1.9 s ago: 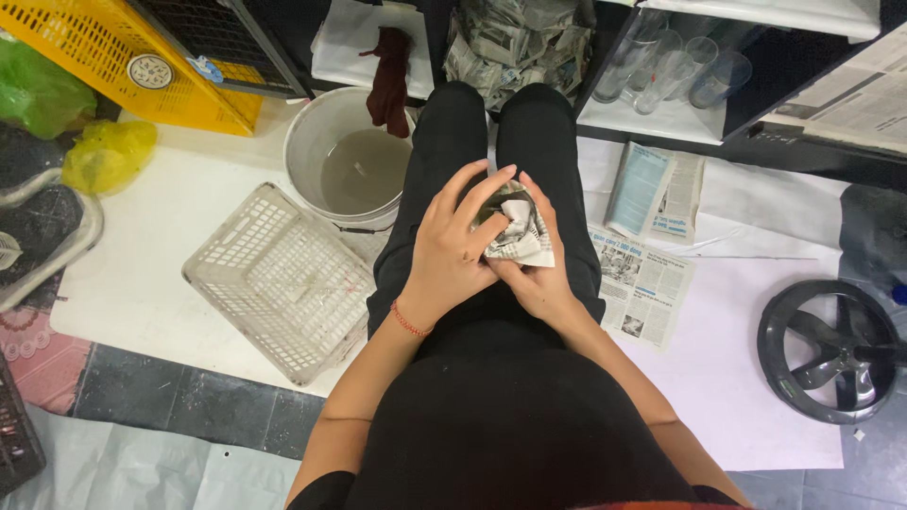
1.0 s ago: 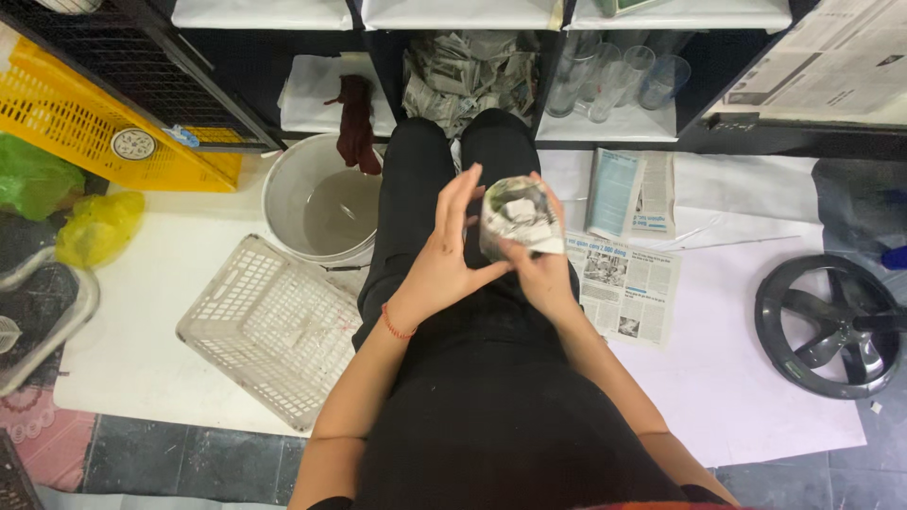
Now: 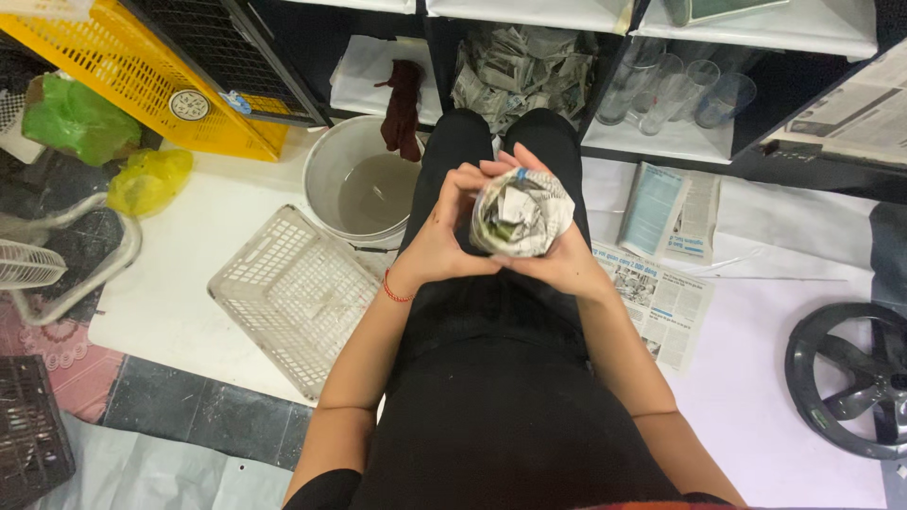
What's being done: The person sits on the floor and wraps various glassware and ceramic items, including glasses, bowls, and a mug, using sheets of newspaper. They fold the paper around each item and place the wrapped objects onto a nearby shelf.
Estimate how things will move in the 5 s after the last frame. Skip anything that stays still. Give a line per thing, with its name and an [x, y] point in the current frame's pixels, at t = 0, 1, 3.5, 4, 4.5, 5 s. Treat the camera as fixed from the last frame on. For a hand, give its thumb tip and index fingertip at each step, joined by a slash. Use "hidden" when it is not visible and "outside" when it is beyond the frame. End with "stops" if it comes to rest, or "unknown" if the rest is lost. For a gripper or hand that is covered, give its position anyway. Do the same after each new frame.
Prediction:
newspaper-wrapped glass: [517, 214] [514, 234] hidden outside outside outside
left hand: [504, 261]/[493, 188] [529, 271]/[480, 216] unknown
right hand: [494, 262]/[518, 148] [543, 236]/[556, 190] [343, 24]/outside [346, 21]/[339, 1] [363, 5]/outside outside

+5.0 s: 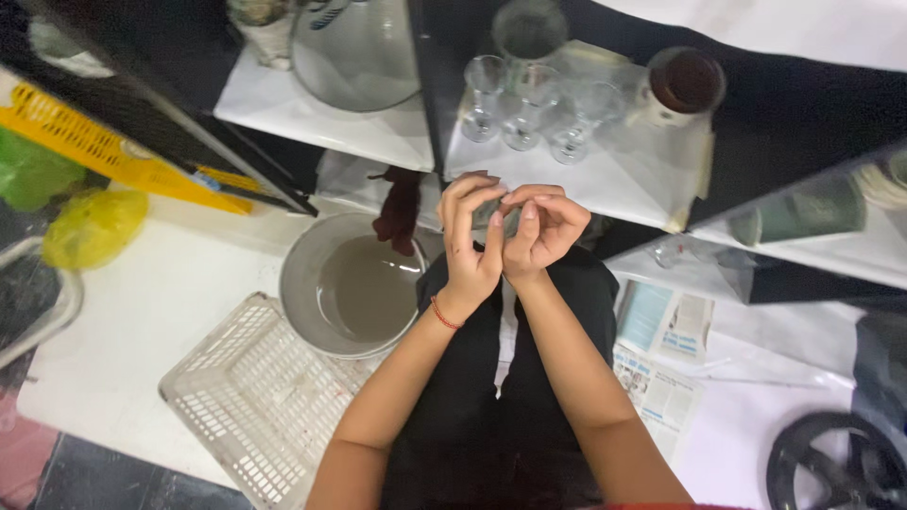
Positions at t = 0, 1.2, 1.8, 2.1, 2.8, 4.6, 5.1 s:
newspaper sheet with blue headline: hidden hidden hidden hidden hidden [540, 216] [521, 238]
left hand: [499, 213]/[500, 191] [480, 472]/[483, 463] outside outside [482, 443]/[482, 432] [493, 208]/[491, 196] [498, 236]/[514, 224]
right hand: [533, 206]/[547, 200] [460, 417]/[461, 406] outside outside/[510, 503] [509, 471]/[519, 451] [581, 178]/[584, 185] [550, 266]/[550, 267]

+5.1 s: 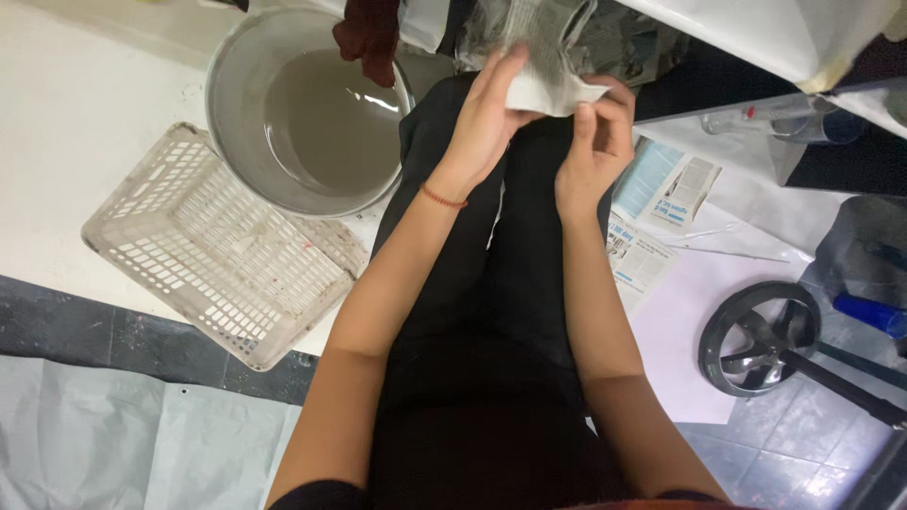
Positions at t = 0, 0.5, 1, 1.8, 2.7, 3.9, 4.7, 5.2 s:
newspaper sheet with blue headline: [546, 64] [603, 195] [633, 345] [664, 345] [695, 404] [635, 384] [619, 242] [618, 178]
left hand: [513, 57]/[535, 39] [534, 212]/[572, 194] [563, 346]/[611, 321] [577, 368]/[581, 340] [676, 467]/[759, 496] [602, 393]/[587, 357] [584, 254]/[552, 216] [610, 243]/[595, 220]
right hand: [582, 110]/[580, 110] [579, 261]/[615, 254] [614, 404]/[649, 405] [771, 356]/[735, 339] [857, 407]/[787, 361] [740, 376]/[723, 363] [663, 230]/[785, 209] [683, 173]/[751, 149]

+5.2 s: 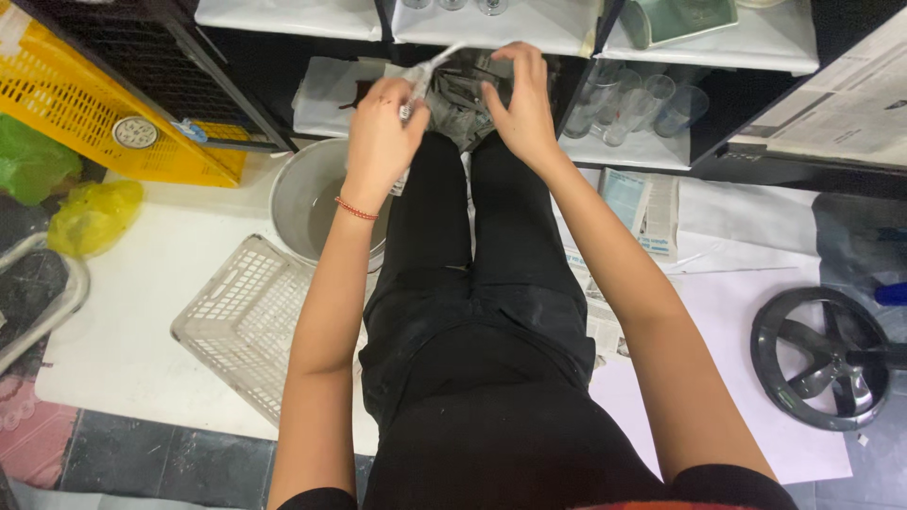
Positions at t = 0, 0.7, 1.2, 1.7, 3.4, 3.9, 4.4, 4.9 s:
newspaper sheet with blue headline: [422, 78] [467, 101] [449, 107] [454, 107] [586, 125] [553, 144] [518, 153] [494, 164]
small round white dish: hidden hidden hidden hidden hidden [555, 186] [524, 199] [497, 209]
clear stemmed glass: [492, 6] [492, 6] outside outside outside outside hidden hidden
left hand: [422, 103]/[411, 94] [468, 100]/[477, 102] [442, 103]/[452, 99] [443, 105]/[452, 100] [570, 106]/[589, 115] [499, 159]/[548, 150] [468, 166]/[522, 150] [444, 199]/[486, 179]
right hand: [485, 90]/[500, 56] [489, 15]/outside outside outside unknown

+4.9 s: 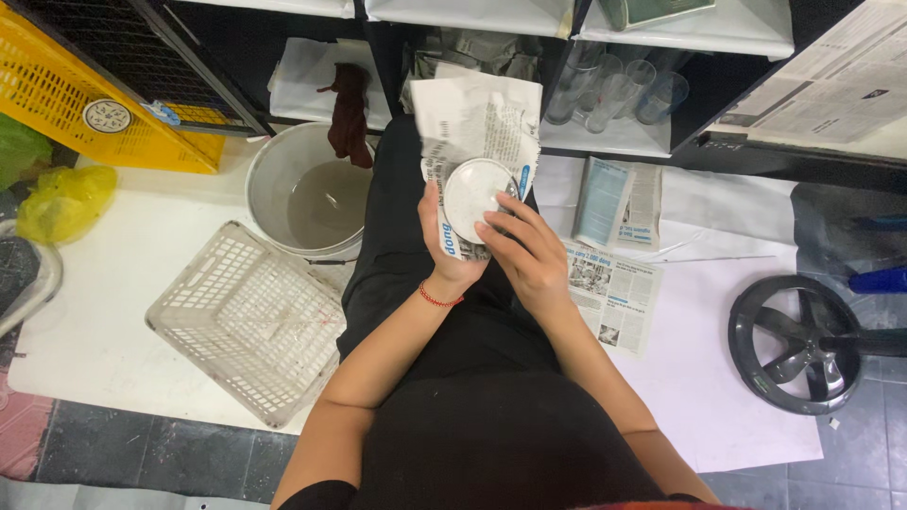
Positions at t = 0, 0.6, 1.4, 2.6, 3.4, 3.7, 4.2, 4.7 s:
newspaper sheet with blue headline: [478, 153] [485, 151] [492, 176] [452, 203] [472, 233] [506, 239] [506, 264] [512, 262]
small round white dish: [480, 200] [480, 204] [473, 218] hidden hidden [481, 238] [494, 229] [492, 229]
left hand: [427, 189]/[470, 169] [445, 181]/[488, 167] [403, 175]/[484, 166] [462, 226]/[457, 199] [459, 229]/[475, 220] [477, 240]/[476, 219] [493, 227]/[488, 203] [488, 228]/[491, 216]
right hand: [484, 242]/[480, 225] [514, 205]/[541, 163] [540, 162]/[538, 155] [594, 215]/[546, 176] [509, 240]/[523, 227] [540, 261]/[538, 257] [569, 249]/[533, 266] [524, 227]/[518, 229]

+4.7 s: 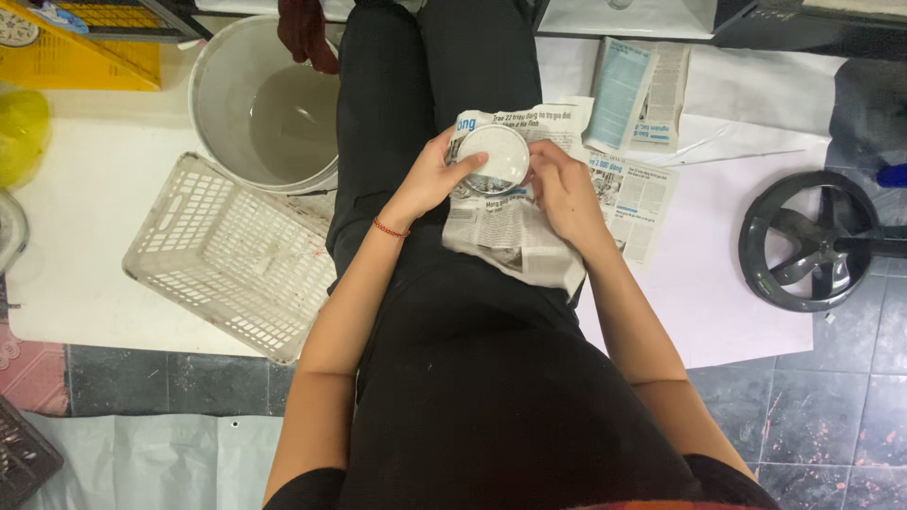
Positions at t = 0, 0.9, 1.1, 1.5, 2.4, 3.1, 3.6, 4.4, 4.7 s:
newspaper sheet with blue headline: [517, 198] [503, 206] [464, 193] [476, 184] [493, 179] [594, 120] [597, 110] [497, 204] [513, 192]
left hand: [487, 157]/[490, 138] [488, 156]/[491, 140] [477, 153]/[494, 138] [470, 144]/[497, 150] [502, 191]/[490, 131] [472, 216]/[481, 189] [443, 143]/[442, 116] [515, 186]/[532, 171] [511, 185]/[532, 183]
right hand: [533, 156]/[524, 157] [549, 156]/[562, 114] [487, 170]/[508, 103] [492, 170]/[525, 110] [519, 157]/[512, 153] [643, 105]/[620, 90] [641, 129]/[643, 116] [486, 255]/[489, 253] [494, 252]/[512, 229]

